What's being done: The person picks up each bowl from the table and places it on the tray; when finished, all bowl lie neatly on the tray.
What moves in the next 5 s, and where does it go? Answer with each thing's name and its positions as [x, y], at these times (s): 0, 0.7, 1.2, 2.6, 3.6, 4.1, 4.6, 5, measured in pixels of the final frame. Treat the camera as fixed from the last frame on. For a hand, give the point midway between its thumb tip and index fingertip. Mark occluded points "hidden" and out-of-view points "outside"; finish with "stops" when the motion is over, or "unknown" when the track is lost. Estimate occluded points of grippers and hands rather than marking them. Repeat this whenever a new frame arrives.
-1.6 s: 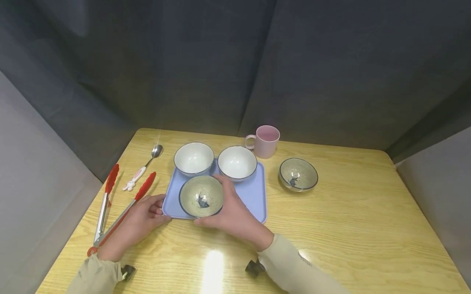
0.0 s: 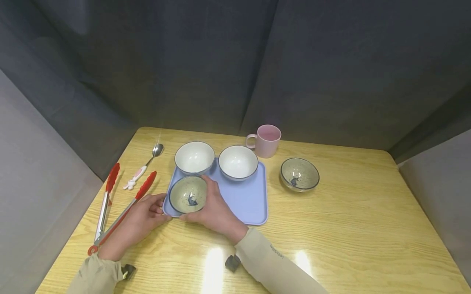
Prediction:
right hand: [201, 194] [204, 190] [207, 191] [230, 196] [249, 194] [271, 186] [292, 177] [305, 172]

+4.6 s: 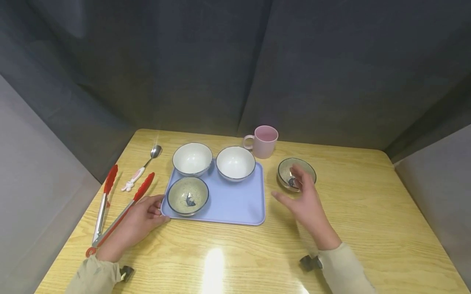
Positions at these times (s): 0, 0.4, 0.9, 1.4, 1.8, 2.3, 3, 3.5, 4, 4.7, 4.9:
right hand: [289, 177] [302, 172] [310, 171] [310, 173] [308, 176] [306, 177] [306, 177] [306, 179] [305, 179] [300, 181] [298, 181]

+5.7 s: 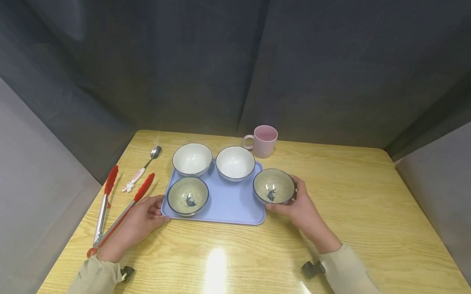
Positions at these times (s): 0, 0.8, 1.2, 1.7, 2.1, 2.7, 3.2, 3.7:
olive ceramic bowl with blue motif: [274, 187] [256, 195] [245, 197] [235, 200] stops
right hand: [285, 189] [266, 195] [257, 197] [247, 200] stops

